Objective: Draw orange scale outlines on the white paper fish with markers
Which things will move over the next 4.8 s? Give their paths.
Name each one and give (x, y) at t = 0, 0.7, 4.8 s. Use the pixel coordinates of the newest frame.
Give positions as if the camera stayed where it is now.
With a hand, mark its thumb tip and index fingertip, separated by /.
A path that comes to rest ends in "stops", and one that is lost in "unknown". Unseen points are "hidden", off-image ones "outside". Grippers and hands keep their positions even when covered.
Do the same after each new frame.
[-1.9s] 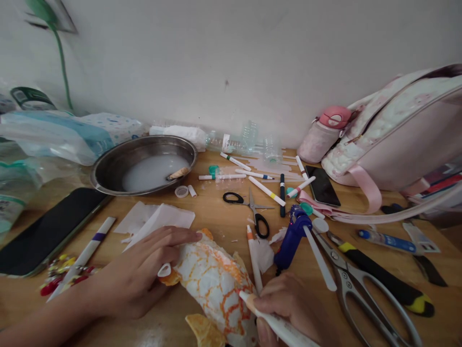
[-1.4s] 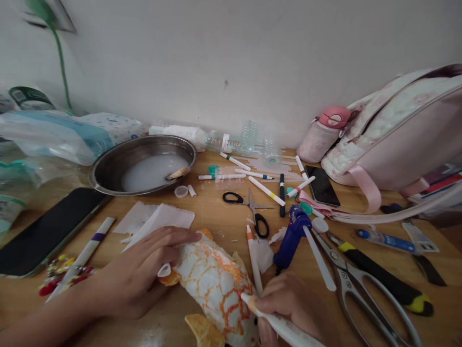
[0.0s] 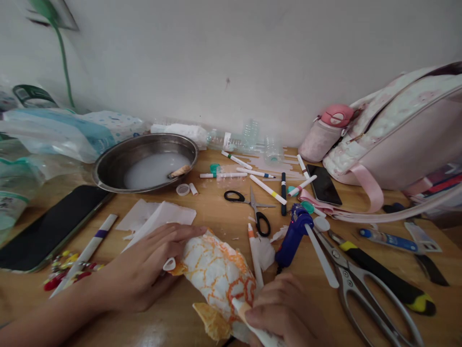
white paper fish with orange scales: (217, 276) (218, 276) (211, 286)
white marker with red-orange tip: (260, 329) (262, 325) (240, 329)
white marker cap: (170, 264) (170, 264) (157, 291)
left hand: (175, 258)/(183, 265) (176, 260)/(187, 263) (166, 265)/(169, 287)
right hand: (255, 311)/(248, 318) (255, 308)/(249, 313) (228, 339)/(226, 337)

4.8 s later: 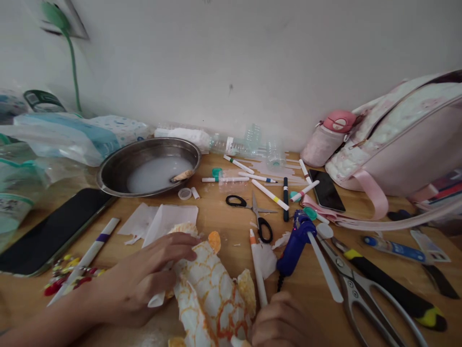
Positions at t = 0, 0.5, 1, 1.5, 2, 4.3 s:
white paper fish with orange scales: (212, 295) (210, 296) (211, 296) (211, 296) (210, 297) (209, 305)
white marker cap: (157, 300) (158, 298) (158, 298) (158, 297) (158, 297) (155, 309)
left hand: (166, 273)/(168, 296) (166, 269)/(175, 286) (167, 271)/(173, 291) (169, 271)/(176, 289) (171, 270)/(178, 287) (161, 291)/(195, 281)

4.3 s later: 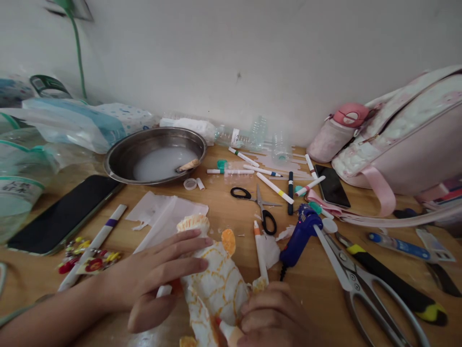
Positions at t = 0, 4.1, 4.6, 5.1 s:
white paper fish with orange scales: (214, 289) (217, 277) stops
white marker cap: (164, 290) (173, 297) stops
left hand: (168, 274)/(202, 266) (171, 269)/(203, 256) (173, 266)/(206, 256) (176, 263)/(206, 255)

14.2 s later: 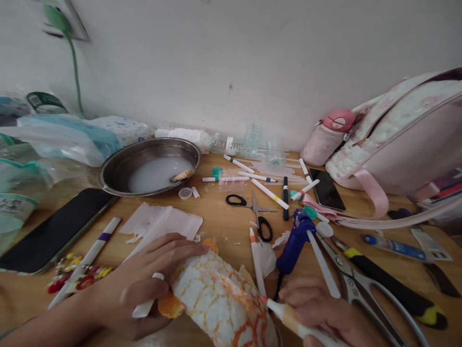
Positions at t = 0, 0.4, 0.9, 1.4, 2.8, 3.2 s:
white paper fish with orange scales: (220, 300) (222, 293) (222, 284) stops
white marker with red-orange tip: (302, 326) (279, 322) (261, 326) (253, 327) (258, 321) (263, 317)
white marker cap: (145, 305) (154, 306) (157, 300) (159, 297) stops
left hand: (163, 296)/(186, 293) (171, 295)/(178, 295) (179, 290)/(192, 279) (182, 290)/(205, 241) (182, 293)/(206, 251) (180, 294)/(189, 283)
right hand: (272, 332)/(274, 321) (268, 300)/(265, 304) (261, 327)/(255, 332) (255, 317)/(248, 327) (263, 308)/(250, 315) (259, 298)/(251, 306)

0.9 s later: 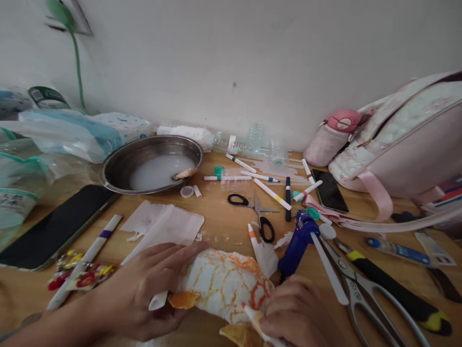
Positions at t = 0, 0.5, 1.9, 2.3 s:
white marker with red-orange tip: (264, 330) (255, 331) (261, 324) (266, 320)
left hand: (181, 290)/(194, 279) (183, 290)/(207, 242) (183, 293)/(208, 251) (181, 294)/(190, 283)
right hand: (264, 330)/(258, 336) (258, 320)/(251, 330) (266, 311)/(253, 319) (262, 301)/(254, 309)

